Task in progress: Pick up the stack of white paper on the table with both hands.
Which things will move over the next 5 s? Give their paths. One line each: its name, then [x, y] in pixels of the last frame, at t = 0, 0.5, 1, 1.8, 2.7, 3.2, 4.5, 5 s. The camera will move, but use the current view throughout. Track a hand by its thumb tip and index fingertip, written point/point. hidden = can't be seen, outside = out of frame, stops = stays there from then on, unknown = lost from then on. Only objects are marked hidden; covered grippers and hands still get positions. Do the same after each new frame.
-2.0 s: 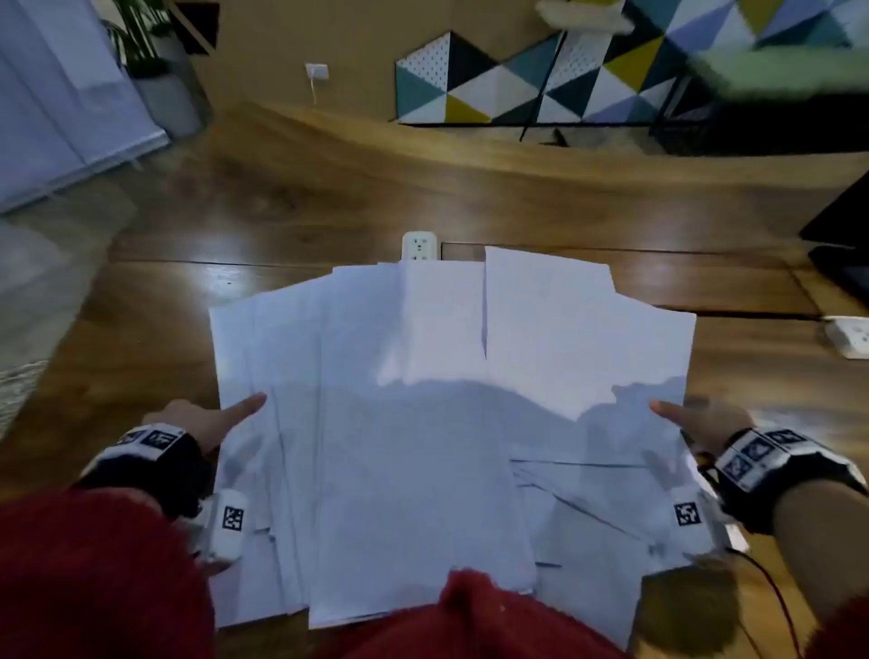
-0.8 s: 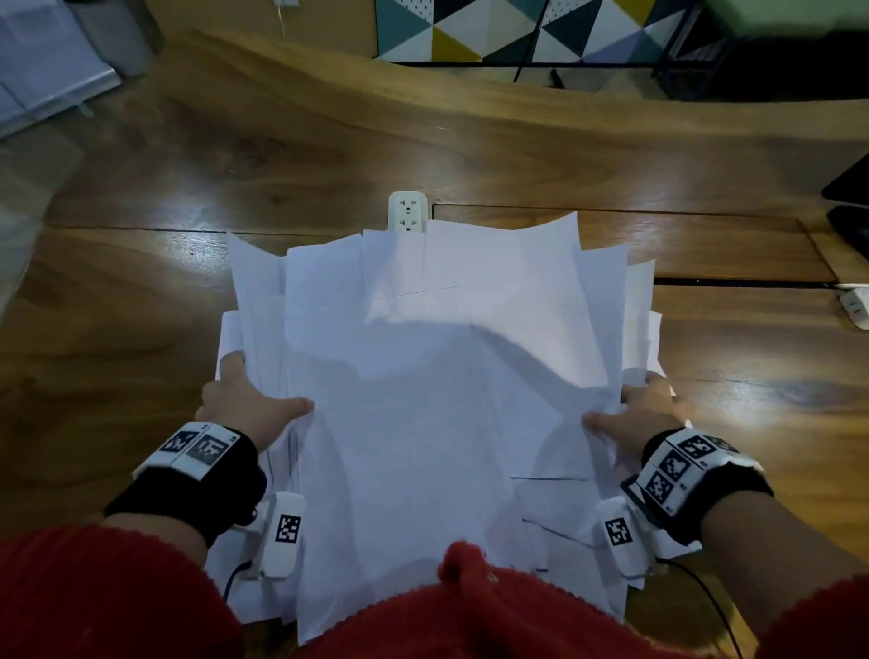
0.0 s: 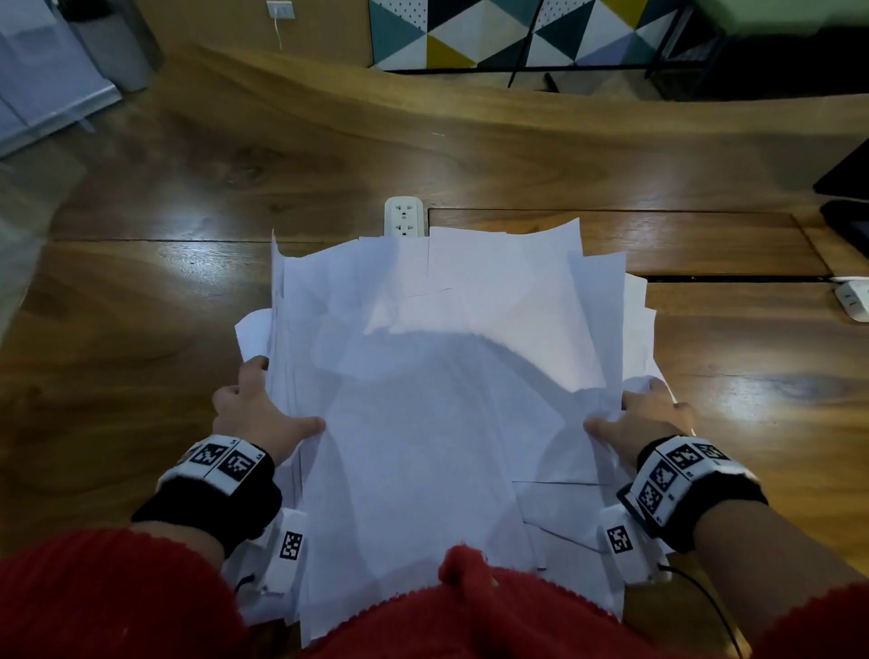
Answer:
stack of white paper: [445, 421] [437, 424] [452, 419] [418, 415] [413, 430] [422, 425] [422, 410] [432, 377]
left hand: [320, 423]/[262, 364] [295, 434]/[289, 419] [334, 455]/[328, 426] [328, 450]/[329, 425] [317, 447]/[291, 431] [343, 466]/[328, 423] [349, 421]/[343, 380] [352, 388]/[348, 374]
right hand: [593, 420]/[611, 419] [605, 417]/[673, 376] [621, 413]/[618, 393] [526, 404]/[527, 381] [560, 394]/[593, 412] [560, 380]/[578, 384] [543, 324]/[550, 360] [516, 372]/[529, 344]

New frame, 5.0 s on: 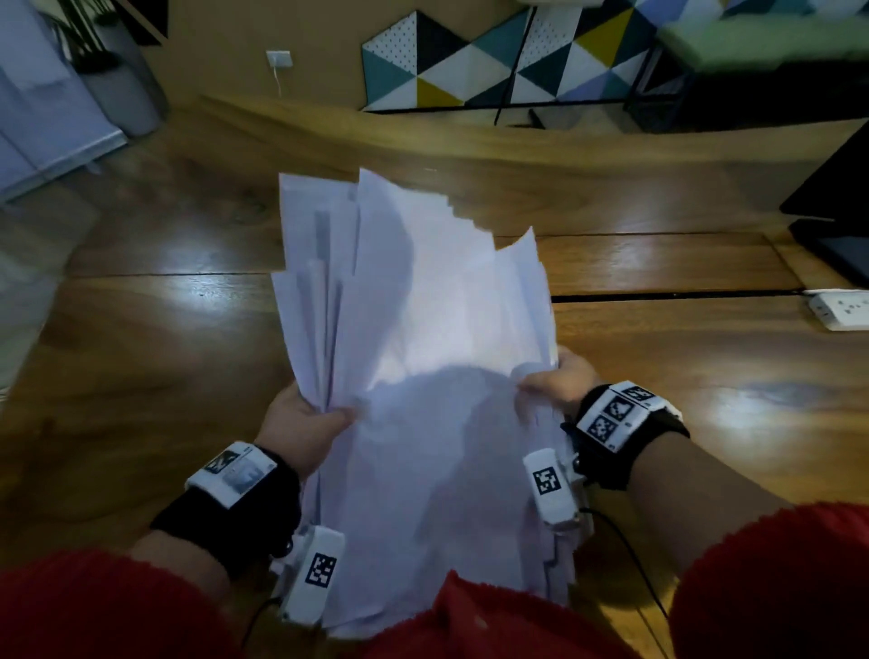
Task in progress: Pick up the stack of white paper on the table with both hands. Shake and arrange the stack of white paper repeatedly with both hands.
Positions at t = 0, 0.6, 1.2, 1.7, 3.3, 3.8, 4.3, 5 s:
stack of white paper: [432, 394] [493, 145] [452, 298] [472, 293] [472, 342] [466, 398] [419, 325] [478, 351]
left hand: [356, 407]/[352, 394] [372, 329]/[355, 334] [356, 425]/[348, 407] [384, 389]/[344, 400] [378, 405]/[364, 388] unknown
right hand: [511, 387]/[522, 361] [627, 295]/[660, 245] [589, 383]/[610, 315] [645, 361]/[629, 311] [756, 213]/[790, 204] [685, 138]/[667, 102] [700, 267]/[728, 176] [572, 381]/[576, 346]

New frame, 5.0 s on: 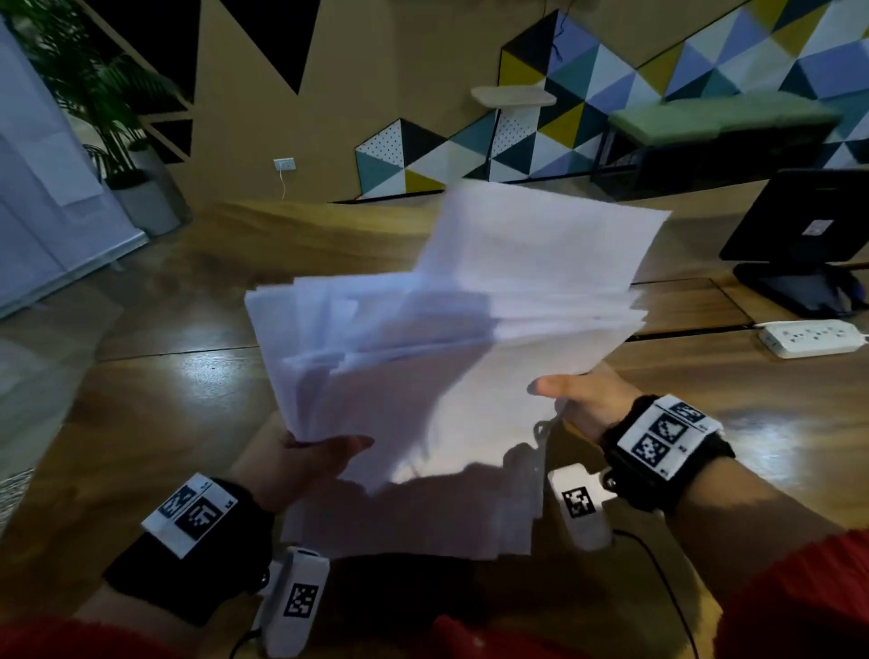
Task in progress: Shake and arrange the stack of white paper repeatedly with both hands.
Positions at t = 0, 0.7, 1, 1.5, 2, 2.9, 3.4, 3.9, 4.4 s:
stack of white paper: [441, 387] [436, 358] [445, 367] [450, 367] [444, 373] [434, 396] [462, 357] [467, 375] [470, 403]
left hand: [385, 456]/[365, 444] [348, 404]/[345, 438] [352, 411]/[346, 418] [385, 418]/[371, 401] [389, 421]/[372, 402] [368, 405]/[365, 404] [369, 378]/[386, 384] [362, 381]/[364, 376] [351, 308]/[337, 266]
right hand: [521, 406]/[524, 379] [511, 359]/[521, 340] [549, 356]/[565, 322] [647, 243]/[645, 240] [570, 245]/[557, 182] [631, 434]/[568, 294] [547, 353]/[556, 350] [574, 358]/[576, 322] [556, 383]/[565, 364]

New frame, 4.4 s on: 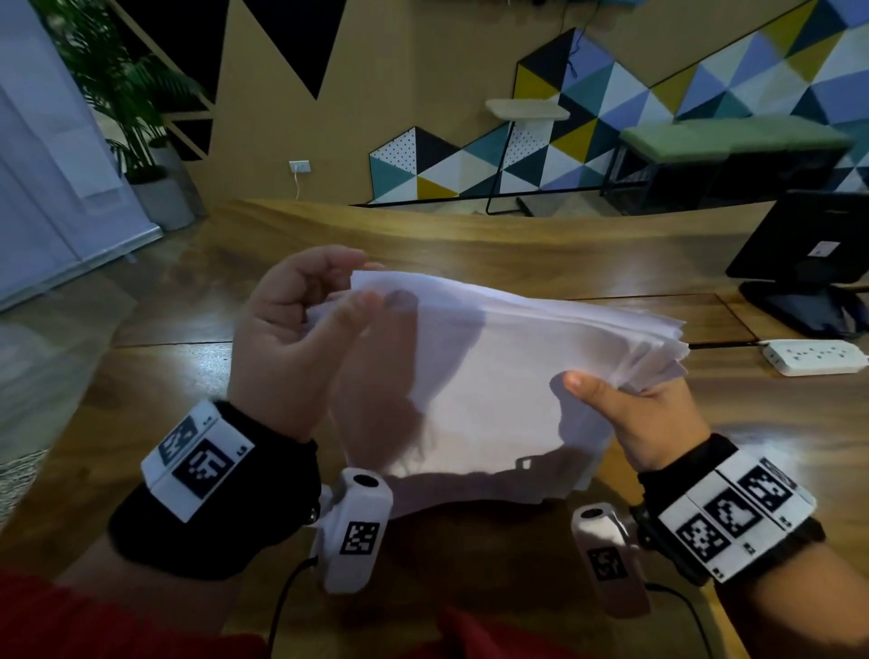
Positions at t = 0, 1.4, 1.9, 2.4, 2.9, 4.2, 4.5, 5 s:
stack of white paper: [482, 394] [479, 390] [480, 378] [487, 378] [485, 371] [481, 380] [493, 373] [490, 384]
left hand: [377, 297]/[367, 258] [357, 281]/[362, 291] [434, 371]/[410, 336] [436, 357]/[417, 335] [365, 264]/[384, 287] [414, 341]/[402, 313] [421, 372]/[411, 333] [429, 392]/[416, 380]
right hand: [563, 382]/[573, 363] [600, 382]/[576, 338] [584, 355]/[572, 318] [631, 302]/[612, 310] [613, 259]/[624, 278] [606, 375]/[601, 266] [598, 315]/[598, 279] [555, 348]/[612, 297]

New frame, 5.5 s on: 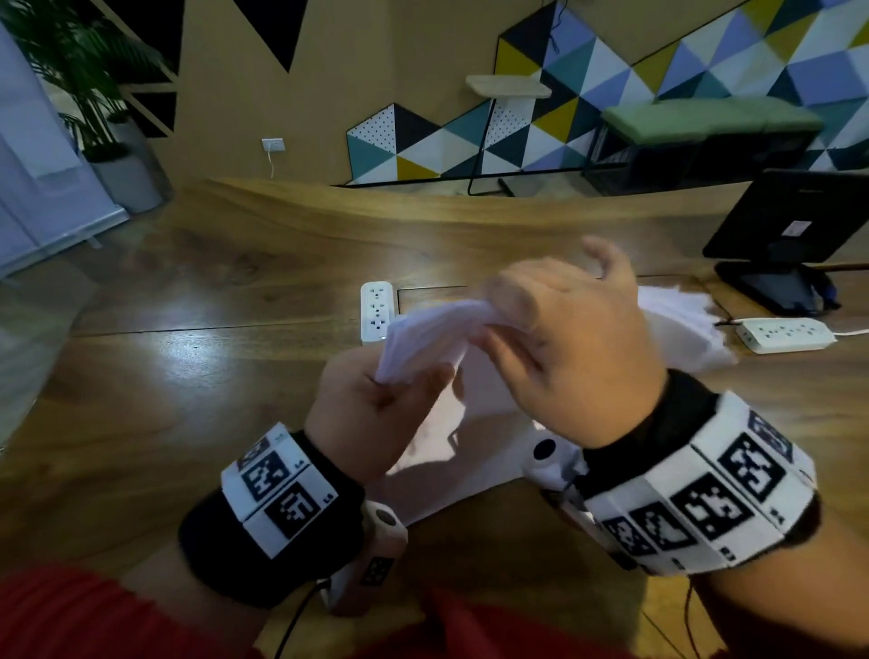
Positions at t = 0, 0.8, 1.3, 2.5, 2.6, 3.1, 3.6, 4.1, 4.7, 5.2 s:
stack of white paper: [475, 401] [481, 314] [451, 271] [427, 411] stops
left hand: [448, 366]/[441, 403] [315, 355]/[299, 335] [321, 351]/[289, 324] [322, 425]/[307, 422] [320, 421]/[310, 416] [302, 421]/[305, 418] [274, 353]/[290, 358] [294, 376]/[290, 389] [278, 384]/[261, 385] [282, 367]/[267, 358]
right hand: [472, 332]/[457, 300] [682, 288]/[688, 254] [647, 313]/[670, 278] [545, 394]/[553, 366] [552, 388]/[553, 369] [578, 386]/[587, 349] [593, 355]/[587, 354] [591, 354]/[585, 348] [571, 348]/[591, 357] [587, 349]/[593, 346]

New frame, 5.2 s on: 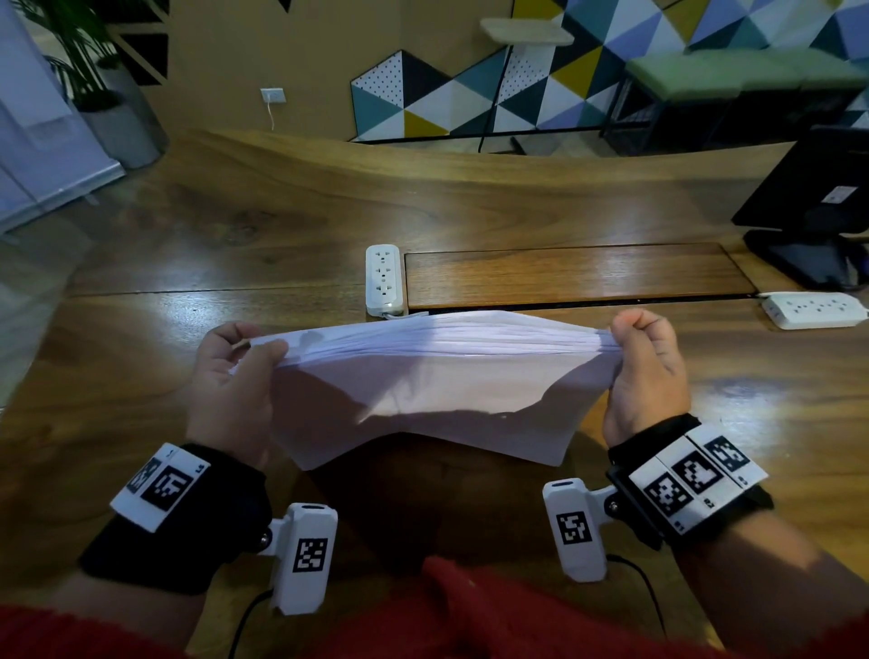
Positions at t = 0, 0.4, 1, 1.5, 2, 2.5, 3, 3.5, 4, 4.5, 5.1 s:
stack of white paper: [441, 383] [448, 376] [455, 381] [461, 377] [478, 400] [472, 323] [480, 313] [482, 347] [482, 341] [485, 343] [487, 367]
left hand: [280, 335]/[263, 325] [348, 386]/[332, 375] [329, 363]/[320, 361] [383, 403]/[336, 364] [432, 384]/[430, 373] [358, 253]/[352, 225] [353, 245]/[348, 236] [370, 224]/[354, 238] [388, 233]/[357, 243] [345, 223]/[349, 242] [479, 317]/[450, 284]
right hand: [611, 323]/[619, 319] [574, 355]/[594, 336] [647, 330]/[644, 321] [640, 313]/[653, 309] [484, 360]/[476, 364] [570, 275]/[585, 286] [629, 245]/[639, 241] [673, 215]/[638, 259] [662, 222]/[668, 240] [635, 214]/[686, 206] [489, 289]/[476, 285]

